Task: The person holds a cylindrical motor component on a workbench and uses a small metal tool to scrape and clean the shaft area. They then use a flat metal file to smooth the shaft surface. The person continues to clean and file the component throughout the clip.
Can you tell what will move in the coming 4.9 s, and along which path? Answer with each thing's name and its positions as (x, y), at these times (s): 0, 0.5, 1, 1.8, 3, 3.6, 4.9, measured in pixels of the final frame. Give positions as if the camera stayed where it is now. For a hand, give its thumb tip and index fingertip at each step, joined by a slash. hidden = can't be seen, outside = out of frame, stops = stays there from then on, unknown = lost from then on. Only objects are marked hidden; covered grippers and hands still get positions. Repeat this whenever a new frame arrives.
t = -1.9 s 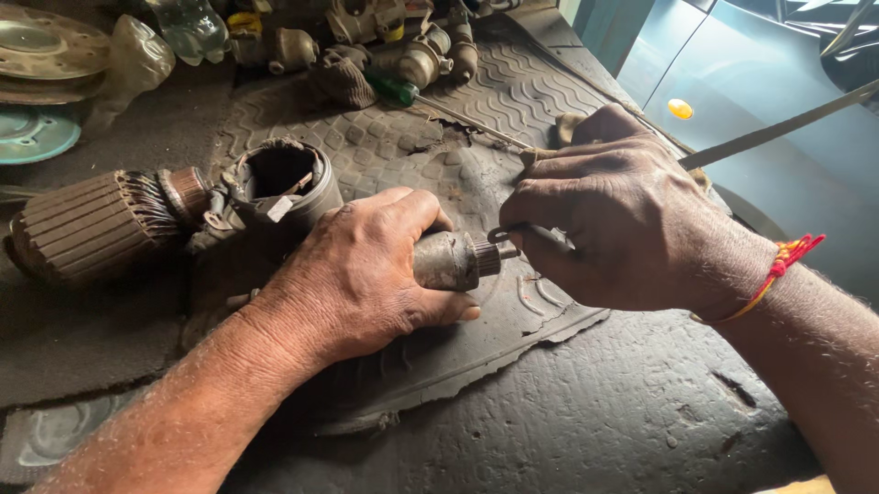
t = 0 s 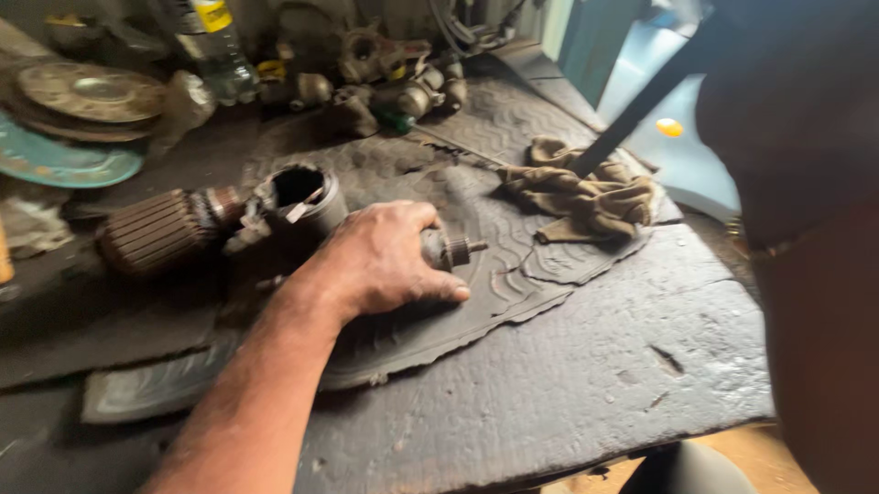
long flat metal file blade: hidden (492, 119) (422, 116) (446, 141) (453, 192) (482, 164) (447, 189)
left hand: (462, 301)/(431, 243) (476, 304)/(439, 241) (472, 308)/(439, 247) (471, 282)/(433, 226) (471, 279)/(435, 235) (478, 276)/(437, 229) (479, 277)/(436, 223)

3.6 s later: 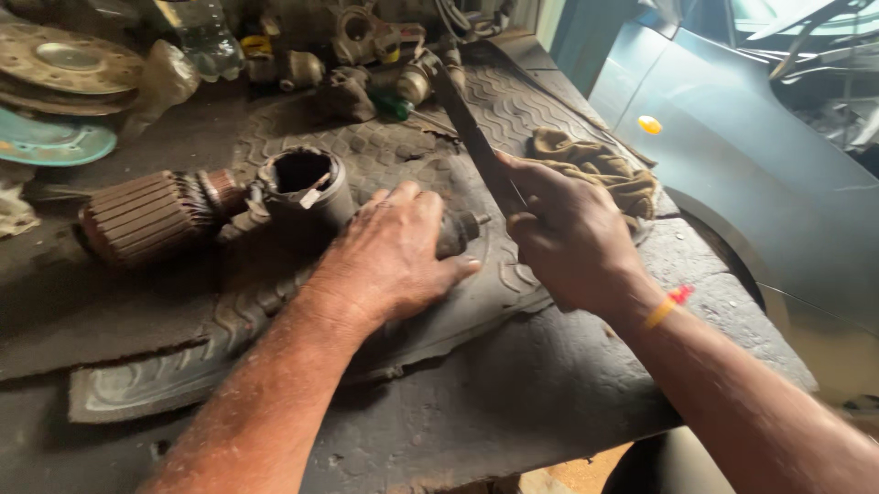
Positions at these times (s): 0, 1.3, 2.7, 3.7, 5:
long flat metal file blade: (481, 154) (445, 178) (473, 171) (483, 169) (477, 178)
right hand: (515, 222)/(491, 158) (507, 245)/(479, 181) (511, 228)/(482, 168) (522, 227)/(499, 159) (517, 230)/(485, 167)

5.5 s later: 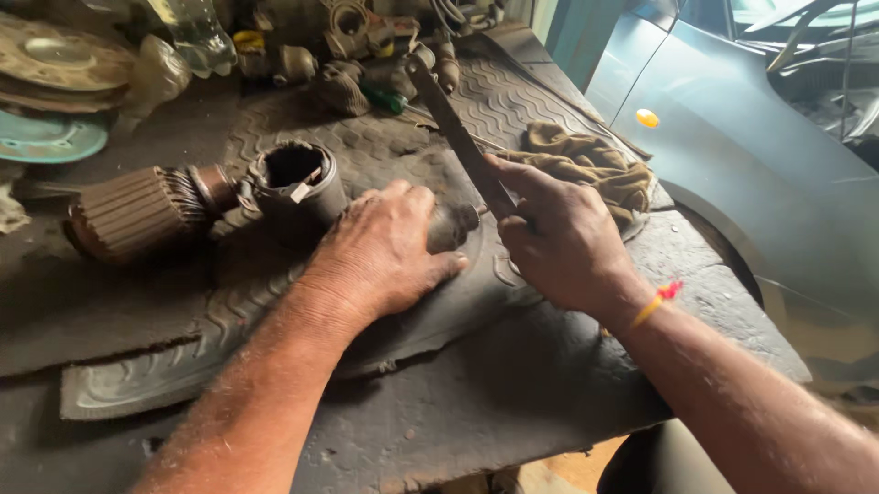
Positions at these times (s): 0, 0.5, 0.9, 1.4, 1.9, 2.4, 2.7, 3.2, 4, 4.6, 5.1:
long flat metal file blade: (470, 155) (473, 155) (433, 166) (454, 168) (436, 169) (459, 157) (432, 167) (458, 168) (462, 170) (465, 153) (437, 167)
left hand: (464, 264)/(424, 215) (461, 267)/(425, 203) (471, 262)/(420, 221) (466, 267)/(413, 226) (459, 268)/(417, 219) (465, 271)/(413, 213) (460, 268)/(412, 221) (460, 266)/(418, 219) (460, 264)/(416, 220) (463, 269)/(413, 201) (468, 264)/(416, 210)
right hand: (509, 224)/(479, 159) (519, 225)/(492, 156) (493, 241)/(463, 174) (503, 234)/(472, 164) (492, 246)/(465, 181) (508, 233)/(482, 164) (486, 240)/(456, 172) (500, 234)/(471, 174) (500, 230)/(473, 167) (510, 228)/(487, 155) (492, 246)/(464, 176)

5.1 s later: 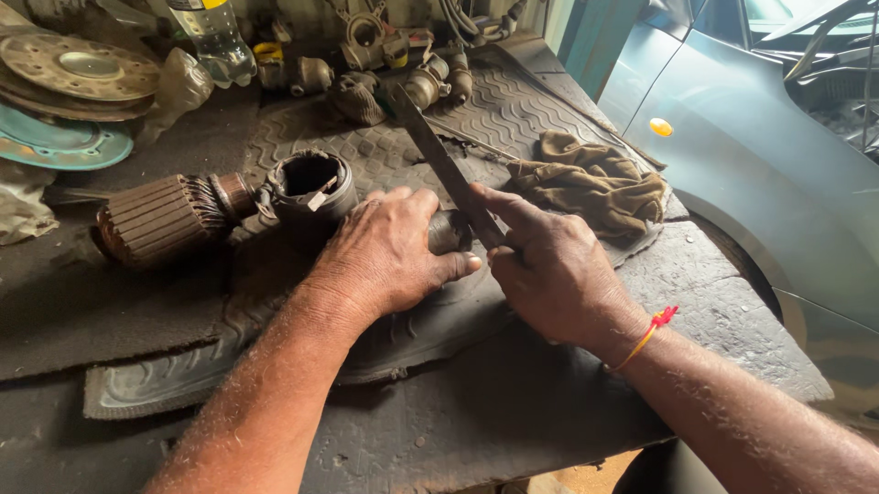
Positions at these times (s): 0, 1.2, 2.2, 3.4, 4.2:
long flat metal file blade: (450, 176) (491, 166) (454, 175) (458, 189) (457, 179)
left hand: (480, 272)/(429, 218) (470, 273)/(434, 216) (475, 269)/(435, 220) (461, 275)/(419, 221) (468, 263)/(423, 209)
right hand: (504, 255)/(477, 184) (528, 227)/(504, 161) (510, 247)/(480, 180) (495, 230)/(485, 205) (494, 240)/(486, 190)

